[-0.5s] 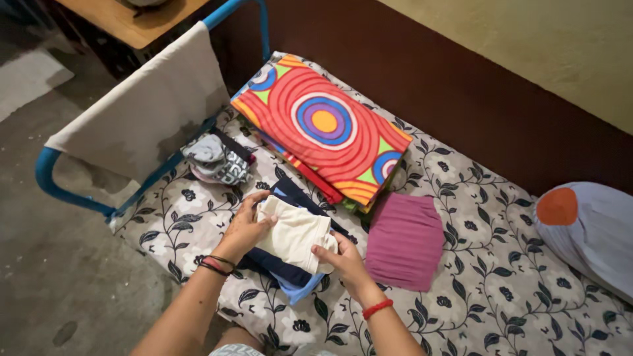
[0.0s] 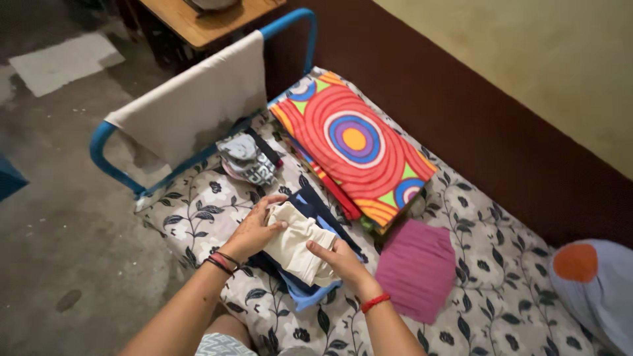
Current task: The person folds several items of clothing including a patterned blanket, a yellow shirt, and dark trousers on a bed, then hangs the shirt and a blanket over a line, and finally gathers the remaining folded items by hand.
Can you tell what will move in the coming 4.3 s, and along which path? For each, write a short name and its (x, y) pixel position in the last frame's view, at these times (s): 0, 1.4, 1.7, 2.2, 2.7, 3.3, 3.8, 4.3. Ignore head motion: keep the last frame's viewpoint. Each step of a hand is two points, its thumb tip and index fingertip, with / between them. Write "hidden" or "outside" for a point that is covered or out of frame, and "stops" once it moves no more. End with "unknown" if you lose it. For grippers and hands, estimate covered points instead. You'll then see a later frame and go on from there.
cream folded cloth: (300, 243) (301, 172) (297, 170) hidden hidden (290, 267) outside outside
stack of grey patterned and maroon clothes: (248, 158) (252, 166) (257, 161) (317, 129) (356, 186) (237, 260) outside outside
left hand: (285, 226)/(284, 199) (248, 165)/(241, 172) (258, 163)/(237, 165) (298, 145)/(313, 121) (340, 262)/(399, 192) (222, 304)/(228, 242) outside outside
right hand: (309, 243)/(302, 238) (302, 171)/(304, 172) (301, 170)/(303, 170) (325, 178)/(331, 176) (333, 208)/(357, 173) (298, 234)/(271, 220) outside outside

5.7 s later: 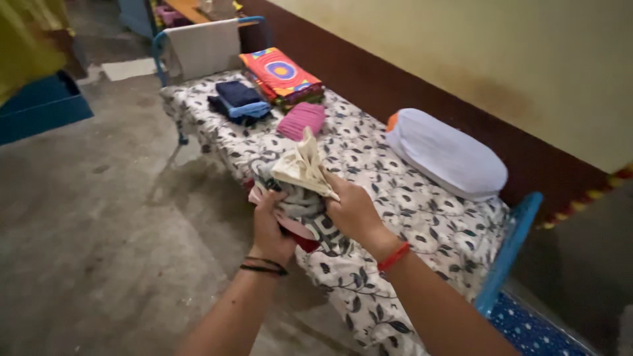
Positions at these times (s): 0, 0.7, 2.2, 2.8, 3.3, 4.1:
cream folded cloth: (302, 166) (458, 200) (500, 195) (521, 174) (563, 171) outside
stack of grey patterned and maroon clothes: (295, 209) (454, 243) (509, 224) (521, 205) (564, 199) outside
left hand: (281, 192)/(286, 188) (436, 224)/(439, 217) (479, 212)/(476, 201) (507, 201)/(501, 191) (542, 192)/(538, 183) outside
right hand: (334, 197)/(321, 168) (504, 223)/(475, 195) (540, 202)/(521, 188) (557, 178)/(537, 179) (604, 175)/(584, 173) outside

